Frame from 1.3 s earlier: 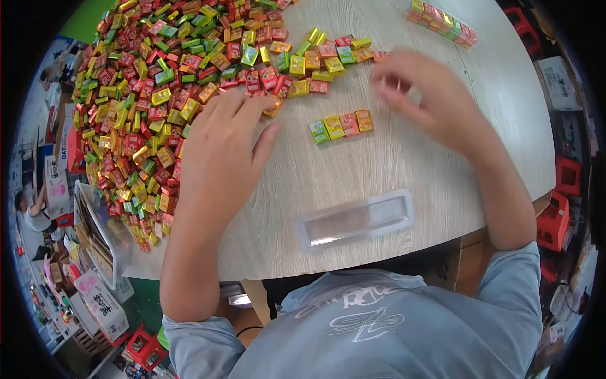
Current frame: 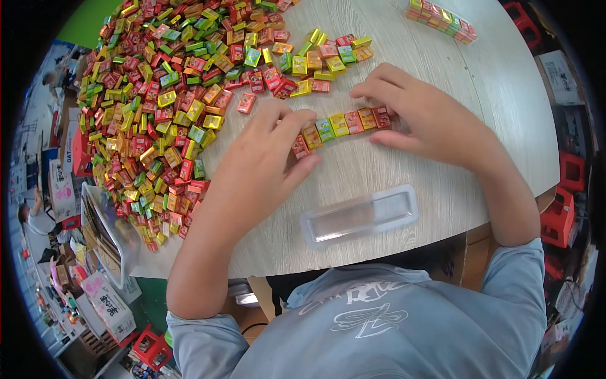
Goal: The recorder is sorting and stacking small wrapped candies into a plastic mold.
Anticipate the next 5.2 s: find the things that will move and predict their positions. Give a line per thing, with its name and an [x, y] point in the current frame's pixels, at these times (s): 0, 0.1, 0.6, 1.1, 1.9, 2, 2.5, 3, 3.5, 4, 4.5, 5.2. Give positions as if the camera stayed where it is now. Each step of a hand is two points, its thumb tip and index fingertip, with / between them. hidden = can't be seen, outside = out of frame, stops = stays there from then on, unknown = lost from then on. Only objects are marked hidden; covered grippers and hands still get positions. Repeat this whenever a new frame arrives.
row of wrapped candies: [341, 125] [341, 126] [341, 128] [336, 127] [357, 201] [355, 199] [355, 204] [358, 211] [368, 213] [372, 224] [372, 221] [440, 14]
clear plastic tray: [360, 215] [360, 215] [360, 215] [360, 215] [359, 208] [357, 206] [356, 210] [359, 217] [368, 218] [371, 226] [371, 223] [441, 16]
left hand: [308, 157]/[311, 119] [311, 155]/[314, 120] [315, 154]/[310, 124] [327, 147]/[322, 118] [339, 237]/[334, 204] [333, 240]/[331, 208] [329, 228]/[329, 210] [329, 231]/[318, 197] [331, 235]/[320, 193] [331, 237]/[324, 194] [334, 236]/[326, 197] [341, 240]/[334, 203]
right hand: [378, 132]/[361, 97] [375, 133]/[357, 98] [369, 138]/[358, 111] [355, 138]/[342, 114] [387, 217]/[383, 191] [389, 221]/[385, 194] [386, 223]/[391, 204] [389, 225]/[396, 211] [400, 222]/[414, 214] [407, 234]/[407, 223] [411, 233]/[402, 227] [465, 29]/[457, 16]

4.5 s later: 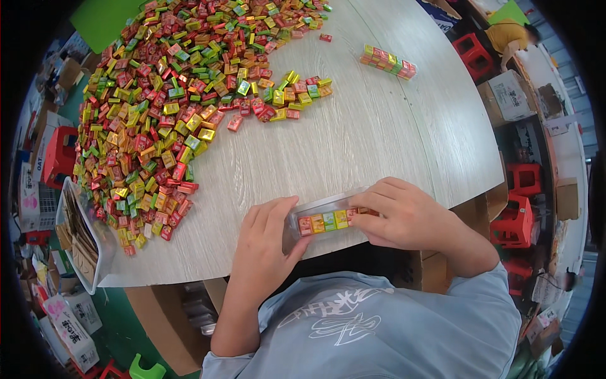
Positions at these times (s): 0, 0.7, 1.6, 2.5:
row of wrapped candies: [332, 221] [387, 57] [391, 58] [381, 47]
clear plastic tray: [332, 221] [387, 59] [391, 60] [380, 48]
stack of filled candy trays: [388, 63] [388, 63] [388, 63] [382, 47]
left hand: [301, 239]/[294, 200] [308, 240]/[302, 205] [307, 239]/[299, 207] [339, 212]/[343, 180]
right hand: [366, 229]/[358, 221] [406, 67]/[401, 58] [397, 69]/[398, 61] [392, 63]/[392, 47]

